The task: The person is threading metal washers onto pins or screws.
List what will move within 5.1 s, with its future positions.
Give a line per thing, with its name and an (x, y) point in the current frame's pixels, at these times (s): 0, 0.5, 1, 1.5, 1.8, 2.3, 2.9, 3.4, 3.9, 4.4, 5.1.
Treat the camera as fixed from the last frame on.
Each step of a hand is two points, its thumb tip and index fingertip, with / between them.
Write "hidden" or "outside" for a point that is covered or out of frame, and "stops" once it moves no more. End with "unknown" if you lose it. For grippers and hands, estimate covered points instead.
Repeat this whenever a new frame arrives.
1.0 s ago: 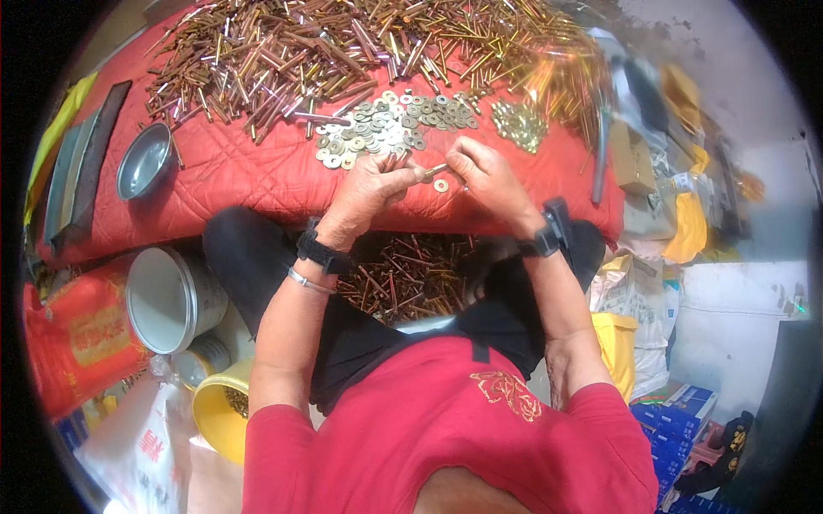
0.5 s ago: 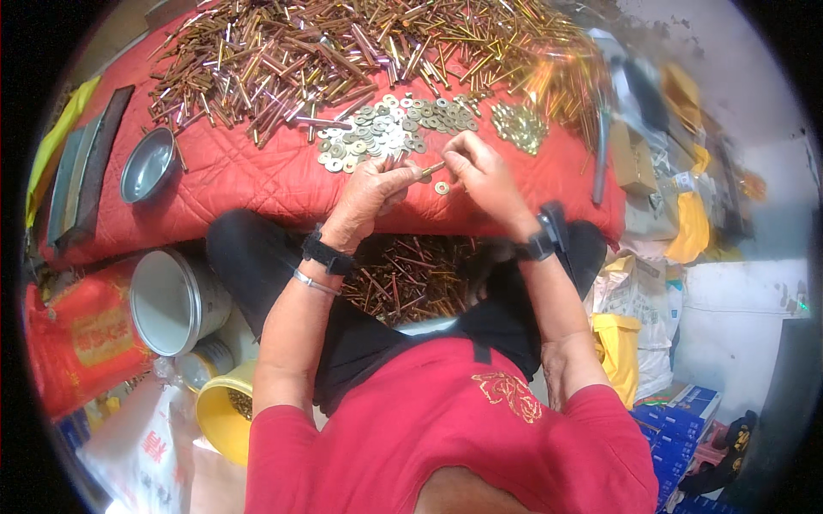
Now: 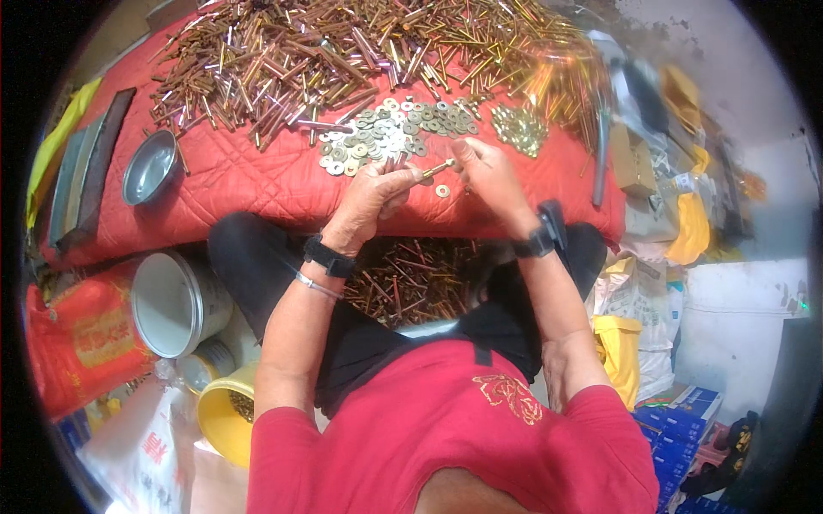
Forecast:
brass bolt with sleeve: (435, 170) (428, 166) (428, 169) (420, 171) (431, 220) hidden hidden hidden hidden hidden hidden
bunch of copper-coloured sleeves: (392, 163) (388, 161) (387, 166) (388, 192) (393, 184) (370, 169) (414, 176) (384, 175) (393, 175) (396, 181) (376, 193)
flat metal washer: (442, 190) (442, 190) (442, 190) (442, 190) (442, 190) (442, 190) (442, 190) (448, 187) (449, 163) (441, 209) hidden
brass bolt: hidden hidden hidden hidden hidden hidden (474, 155) (466, 159) (455, 165) (436, 209) (382, 167)
left hand: (416, 172)/(422, 179) (413, 170)/(419, 177) (412, 170)/(420, 178) (407, 171)/(413, 179) (413, 186)/(418, 196) (374, 145)/(385, 143) (427, 170)/(433, 177) (382, 146)/(395, 152) (408, 159)/(417, 168) (422, 201)/(412, 208) (375, 149)/(389, 158)
right hand: (451, 151)/(454, 162) (447, 152)/(449, 163) (444, 151)/(448, 160) (438, 150)/(441, 160) (462, 128)/(458, 151) (496, 87)/(493, 85) (478, 164)/(478, 155) (459, 187)/(458, 186) (465, 165)/(457, 155) (456, 207)/(443, 203) (487, 124)/(488, 119)

